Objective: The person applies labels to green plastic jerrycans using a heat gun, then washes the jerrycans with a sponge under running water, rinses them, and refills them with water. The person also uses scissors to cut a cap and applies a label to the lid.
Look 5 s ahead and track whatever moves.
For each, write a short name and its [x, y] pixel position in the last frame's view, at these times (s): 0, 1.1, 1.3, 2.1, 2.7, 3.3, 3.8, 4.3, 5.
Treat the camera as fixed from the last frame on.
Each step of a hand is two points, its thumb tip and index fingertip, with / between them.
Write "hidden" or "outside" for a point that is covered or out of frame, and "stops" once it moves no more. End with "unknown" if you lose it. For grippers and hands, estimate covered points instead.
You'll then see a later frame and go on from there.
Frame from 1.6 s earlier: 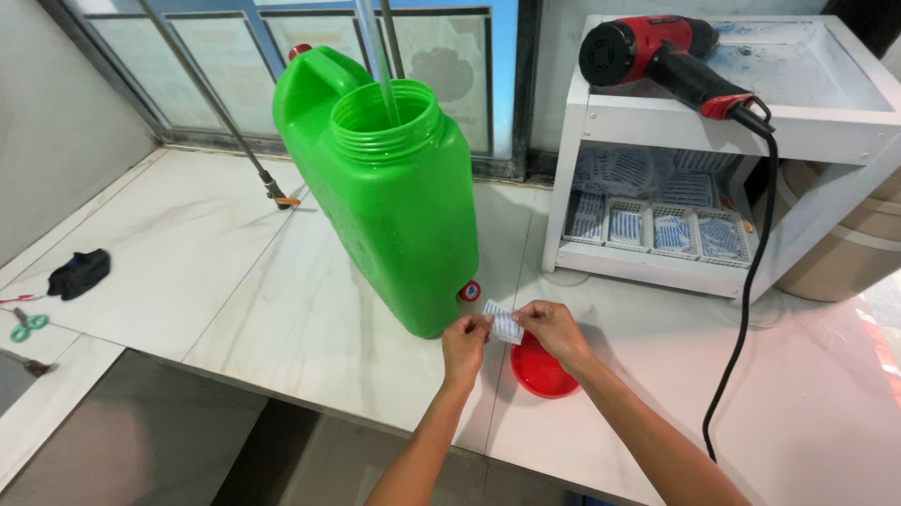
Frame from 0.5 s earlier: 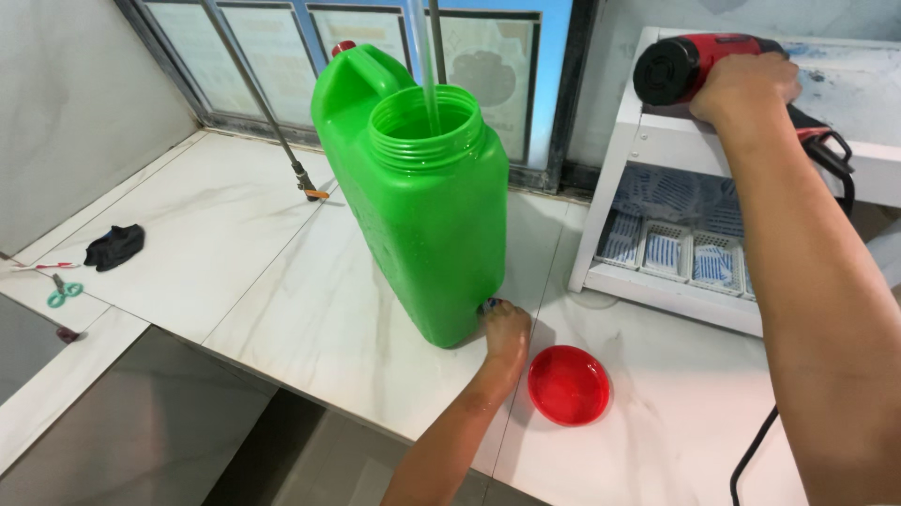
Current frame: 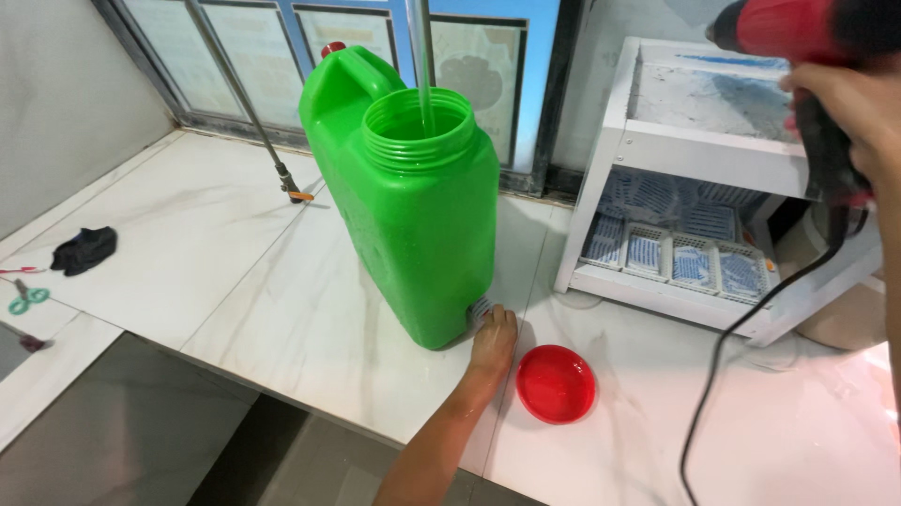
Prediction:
red and black heat gun: [809, 35] [599, 330] [597, 330] [613, 333] outside outside [762, 427] [459, 225] [401, 121]
blue-printed white shrink label: hidden hidden hidden hidden hidden [725, 240] [461, 245] [232, 62] [308, 46]
left hand: [500, 334]/[504, 325] [474, 321]/[483, 311] [471, 324]/[477, 314] [469, 331]/[478, 319] [668, 289]/[676, 277] [695, 251]/[705, 238] [495, 268]/[490, 269] [320, 81]/[320, 84] [392, 56]/[391, 56]
right hand: [790, 89]/[800, 92] [586, 370]/[583, 365] [587, 368]/[583, 365] [604, 375]/[585, 362] outside outside [705, 501]/[683, 407] [417, 285]/[434, 246] [363, 186]/[394, 152]

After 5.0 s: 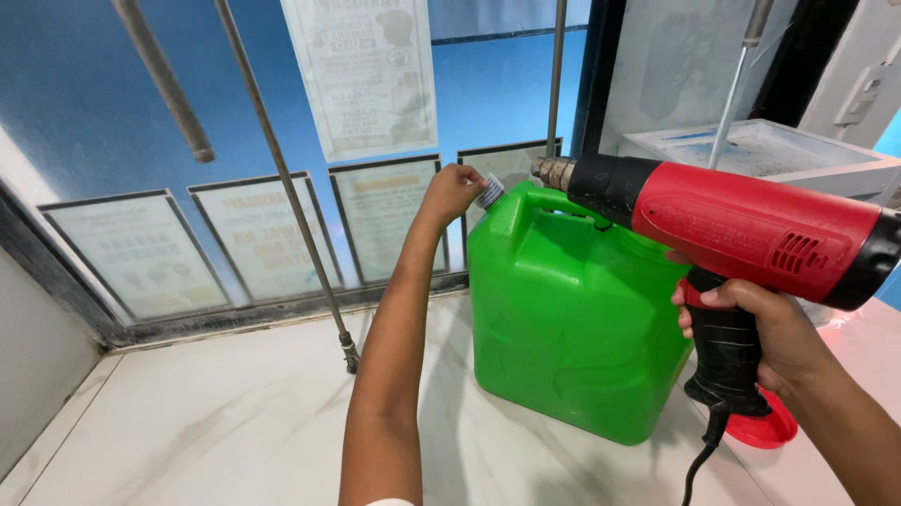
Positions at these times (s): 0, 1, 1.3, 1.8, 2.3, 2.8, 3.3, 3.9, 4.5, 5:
red and black heat gun: [732, 229] [628, 168] [610, 157] [586, 136] [592, 148] [874, 265] [768, 135] [721, 143] hidden hidden
left hand: [485, 182]/[477, 183] [463, 182]/[472, 184] [457, 184]/[464, 187] [446, 188]/[453, 189] [398, 213]/[403, 209] [348, 253]/[353, 247] [442, 336]/[438, 328] [471, 434]/[466, 419] outside outside
right hand: [710, 296]/[675, 259] [615, 237]/[617, 239] [597, 225]/[603, 229] [575, 202]/[578, 204] [586, 216]/[587, 221] [800, 222]/[805, 215] [782, 164]/[787, 146] [592, 284]/[574, 278] [560, 297]/[554, 307] [583, 487]/[582, 480]

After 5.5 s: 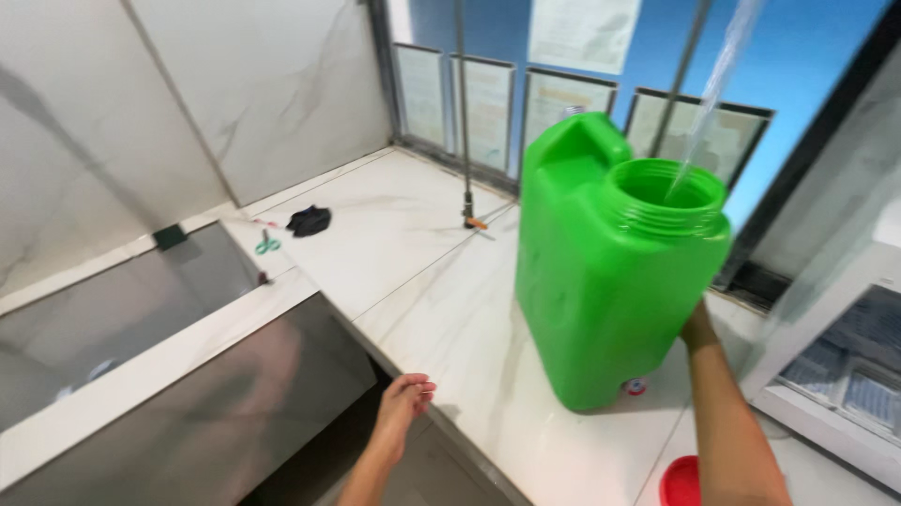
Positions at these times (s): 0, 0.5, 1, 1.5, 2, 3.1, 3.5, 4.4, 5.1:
green plastic jerrycan: hidden hidden hidden hidden hidden outside outside [31, 288] [138, 282]
large red jerrycan lid: hidden hidden hidden hidden hidden outside hidden outside [135, 211]
small red cap: hidden hidden hidden outside outside hidden hidden hidden [57, 289]
white plastic lid seal band: hidden hidden hidden hidden hidden outside outside [84, 245] [185, 225]
left hand: [417, 390]/[426, 384] [468, 383]/[478, 378] [416, 387]/[423, 381] outside outside outside unknown
right hand: [695, 278]/[688, 270] [641, 286]/[635, 276] [571, 361]/[569, 346] outside outside outside outside [124, 210]/[115, 211] [127, 243]/[126, 249]

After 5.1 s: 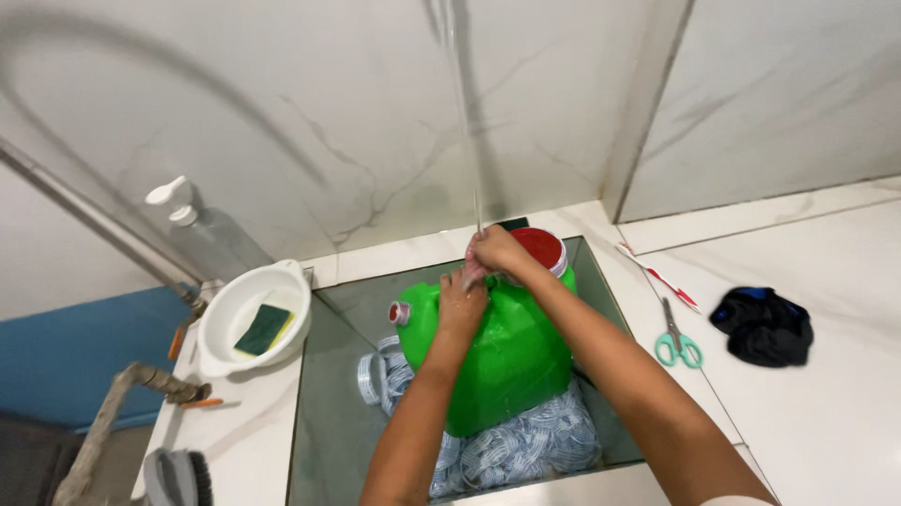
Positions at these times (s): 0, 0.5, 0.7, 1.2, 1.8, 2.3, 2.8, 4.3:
green plastic jerrycan: [493, 351] [521, 377] [536, 404] [515, 453] [531, 472] [508, 477] [498, 474] [482, 504]
large red jerrycan lid: [536, 250] [588, 351] [609, 394] [596, 455] [622, 493] [591, 495] [581, 485] [577, 505]
small red cap: [398, 312] [432, 370] [448, 415] [449, 440] [451, 479] [418, 505] [406, 480] hidden
teal-handled scissors: [676, 342] [676, 342] [676, 342] [645, 330] [549, 344] [480, 360] [494, 359] outside
white plastic lid seal band: [562, 259] [558, 357] [578, 396] [556, 435] [583, 467] [553, 469] [544, 463] [536, 500]
left hand: [484, 286]/[479, 278] [551, 370]/[520, 358] [578, 405]/[548, 391] [453, 462]/[437, 442] [453, 436]/[437, 453] [449, 485]/[438, 440] [459, 444]/[445, 417] [347, 505]/[347, 487]
right hand: [473, 247]/[471, 256] [504, 269]/[497, 268] [536, 296]/[531, 299] [642, 343]/[666, 348] [565, 354]/[560, 334] [487, 379]/[499, 358] [495, 368]/[507, 349] outside

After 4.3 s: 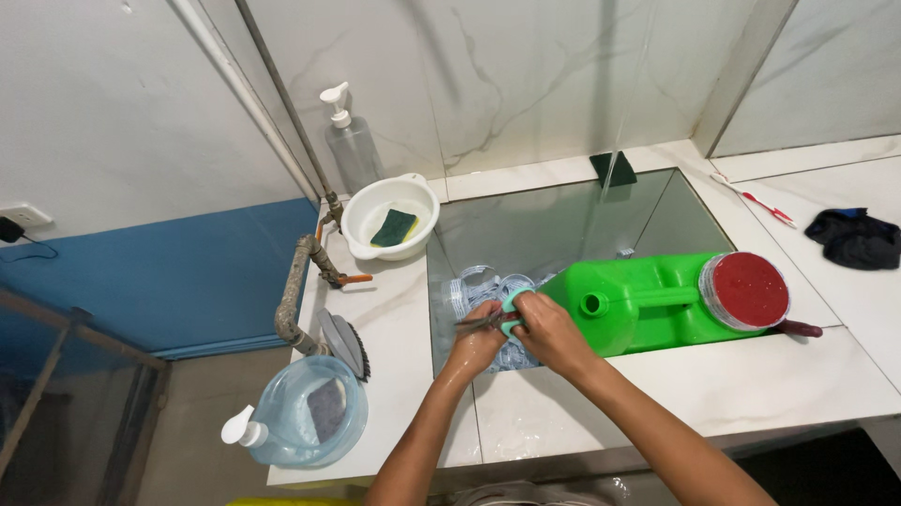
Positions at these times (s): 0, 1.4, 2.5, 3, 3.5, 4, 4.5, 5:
green plastic jerrycan: [655, 302] [650, 307] [514, 325] [522, 325] [538, 326] stops
large red jerrycan lid: [749, 290] [752, 292] [582, 314] [564, 306] [571, 323] [608, 277] [677, 268] [696, 234]
teal-handled scissors: [501, 316] [783, 222] [518, 211] [653, 247] [629, 243] [636, 292] [749, 215] [752, 161]
white plastic lid seal band: [708, 292] [716, 290] [601, 340] [597, 303] [572, 289] [593, 239] [665, 234] [670, 223]
left hand: [513, 326]/[510, 316] [401, 320]/[391, 315] [571, 321]/[563, 287] [548, 287]/[534, 273] [568, 303]/[556, 297] [593, 255]/[594, 247] [674, 251]/[666, 239] [670, 246]/[655, 233]
right hand: [516, 326]/[517, 308] [754, 225]/[772, 241] [515, 211]/[500, 231] [654, 248]/[626, 250] [617, 251]/[600, 253] [636, 295]/[612, 325] [706, 248]/[723, 227] [704, 193]/[713, 184]

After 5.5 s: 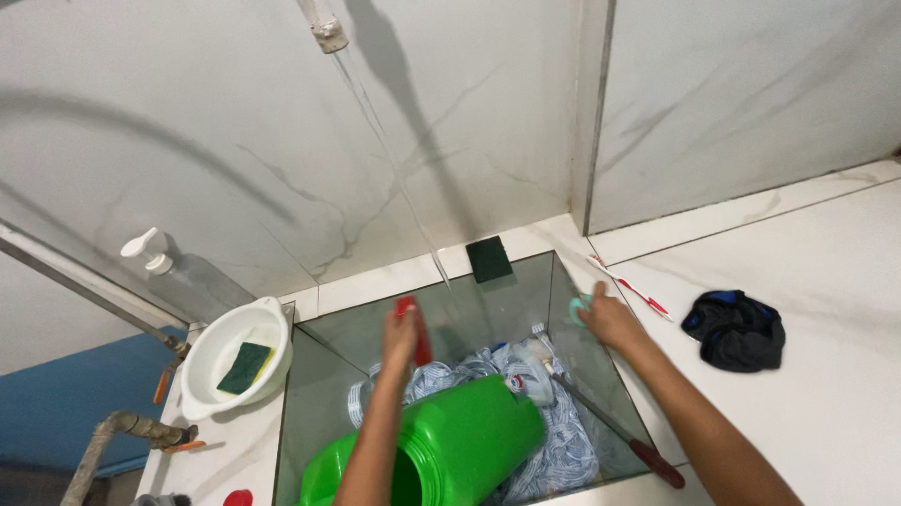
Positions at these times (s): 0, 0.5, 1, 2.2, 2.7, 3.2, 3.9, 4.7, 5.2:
green plastic jerrycan: [429, 450] [429, 450] [429, 450] [429, 450] [429, 450] [425, 459] [446, 392] [432, 408] [422, 396]
large red jerrycan lid: [414, 330] [451, 301] [308, 426] [316, 379] [251, 449] [213, 460] stops
teal-handled scissors: [579, 304] [623, 321] stops
yellow and green sponge: [246, 368] [246, 368] [246, 365] [338, 355] [255, 341] [372, 280] [426, 322] [407, 310] [383, 420]
left hand: [409, 310]/[411, 314] [449, 289]/[450, 285] [302, 408]/[324, 393] [308, 363]/[341, 347] [303, 455]/[305, 449] [378, 503]/[361, 483] [428, 388]/[403, 384] [372, 374]/[364, 390] [354, 367]/[355, 370]
right hand: [579, 310]/[600, 297] [529, 304]/[526, 295] [259, 351]/[280, 341] [354, 368]/[338, 341] [278, 353]/[253, 338] [382, 269]/[377, 257] [437, 319]/[438, 307] [418, 333]/[408, 320] [400, 423]/[378, 412]

